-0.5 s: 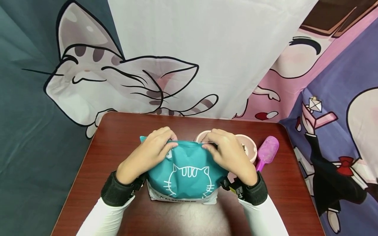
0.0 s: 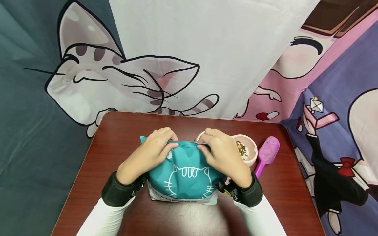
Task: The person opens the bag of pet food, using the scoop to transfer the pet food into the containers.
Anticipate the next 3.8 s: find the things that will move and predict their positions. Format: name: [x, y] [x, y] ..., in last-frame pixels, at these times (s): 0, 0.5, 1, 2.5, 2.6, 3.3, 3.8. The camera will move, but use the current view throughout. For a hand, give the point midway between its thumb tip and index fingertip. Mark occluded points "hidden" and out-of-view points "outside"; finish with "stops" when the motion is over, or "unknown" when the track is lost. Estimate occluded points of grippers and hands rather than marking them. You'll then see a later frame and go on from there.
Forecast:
left hand: [173, 144] [173, 144] [177, 144] [168, 146] [167, 147] [159, 149] [161, 147]
right hand: [193, 145] [188, 146] [189, 147] [184, 145] [184, 146] [181, 147] [197, 147]

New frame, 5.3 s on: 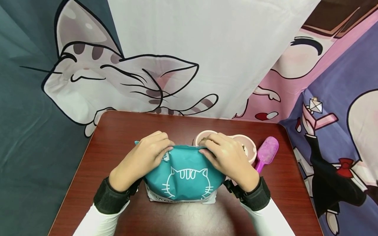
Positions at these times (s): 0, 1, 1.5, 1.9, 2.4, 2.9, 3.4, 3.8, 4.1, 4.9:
right hand: [195, 148] [194, 149] [197, 150] [195, 150] [192, 150] [188, 149] [185, 150] stops

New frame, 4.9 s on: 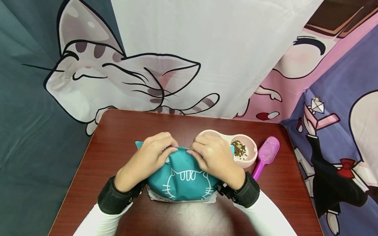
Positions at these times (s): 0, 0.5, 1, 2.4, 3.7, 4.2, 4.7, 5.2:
right hand: [186, 150] [182, 148] [183, 148] [200, 149] [187, 149] [181, 149] [178, 148] [177, 150]

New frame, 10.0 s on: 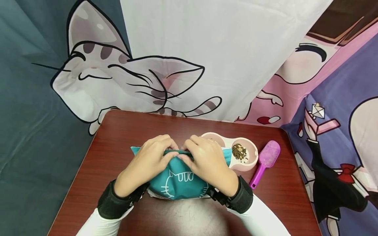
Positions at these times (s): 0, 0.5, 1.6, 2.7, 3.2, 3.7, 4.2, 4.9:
teal pet food bag: [180, 173] [180, 173] [180, 172] [181, 173] [178, 168] [175, 160] stops
left hand: [173, 153] [172, 153] [174, 152] [172, 153] [165, 147] [163, 145] [162, 146] [156, 149]
right hand: [176, 152] [176, 149] [178, 151] [187, 152] [184, 146] [179, 143] [193, 143] [186, 143]

